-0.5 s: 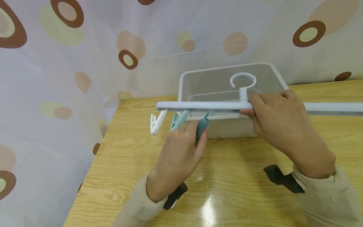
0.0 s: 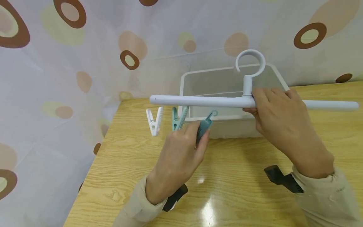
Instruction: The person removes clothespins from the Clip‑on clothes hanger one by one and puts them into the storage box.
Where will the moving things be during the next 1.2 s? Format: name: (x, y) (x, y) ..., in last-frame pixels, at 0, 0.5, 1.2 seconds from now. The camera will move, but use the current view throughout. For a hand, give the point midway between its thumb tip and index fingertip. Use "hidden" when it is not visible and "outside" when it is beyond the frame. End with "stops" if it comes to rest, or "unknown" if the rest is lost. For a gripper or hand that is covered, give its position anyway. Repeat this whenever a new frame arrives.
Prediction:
white clothes hanger: (247, 102) (259, 105) hidden
light teal clothespin: (179, 120) (194, 116) hidden
white clothespin: (154, 123) (171, 123) hidden
right hand: (254, 106) (267, 110) unknown

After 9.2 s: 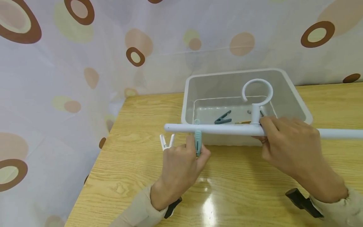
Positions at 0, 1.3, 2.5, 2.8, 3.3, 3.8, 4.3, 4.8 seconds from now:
white clothes hanger: (255, 129) (268, 130) (268, 137) (268, 138) (268, 140) (269, 143) (269, 146) (268, 149)
light teal clothespin: (198, 142) (202, 135) (201, 113) (201, 110) (203, 104) (211, 97) (219, 92) (229, 86)
white clothespin: (167, 143) (173, 136) (180, 159) (180, 160) (181, 160) (183, 164) (184, 167) (184, 170)
left hand: (200, 147) (201, 144) (198, 124) (198, 121) (200, 113) (206, 107) (212, 98) (222, 88)
right hand: (265, 128) (280, 132) (282, 140) (281, 140) (282, 142) (282, 144) (281, 146) (278, 150)

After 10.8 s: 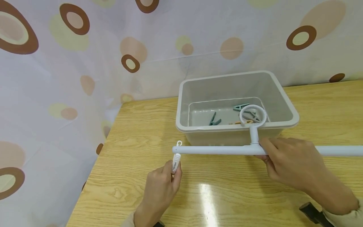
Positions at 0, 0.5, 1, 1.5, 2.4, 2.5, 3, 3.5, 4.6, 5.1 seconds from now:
white clothespin: (176, 162) (177, 167) (183, 169) (179, 161) (181, 152) (181, 152) (182, 148) (193, 142) (206, 136) (206, 133)
left hand: (182, 168) (184, 173) (188, 174) (185, 168) (185, 158) (185, 158) (186, 155) (195, 151) (206, 142) (206, 140)

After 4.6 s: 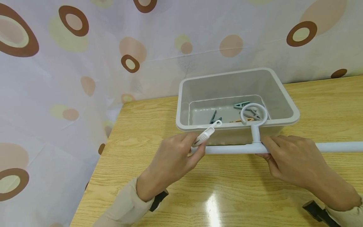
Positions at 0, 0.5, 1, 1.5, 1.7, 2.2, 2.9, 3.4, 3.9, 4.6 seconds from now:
white clothespin: (205, 135) (206, 132) (207, 127) (207, 125) (207, 123) (208, 118) (205, 106) (203, 92) (217, 85) (226, 75)
left hand: (205, 141) (206, 139) (205, 136) (204, 135) (203, 134) (205, 128) (202, 116) (200, 103) (213, 96) (221, 86)

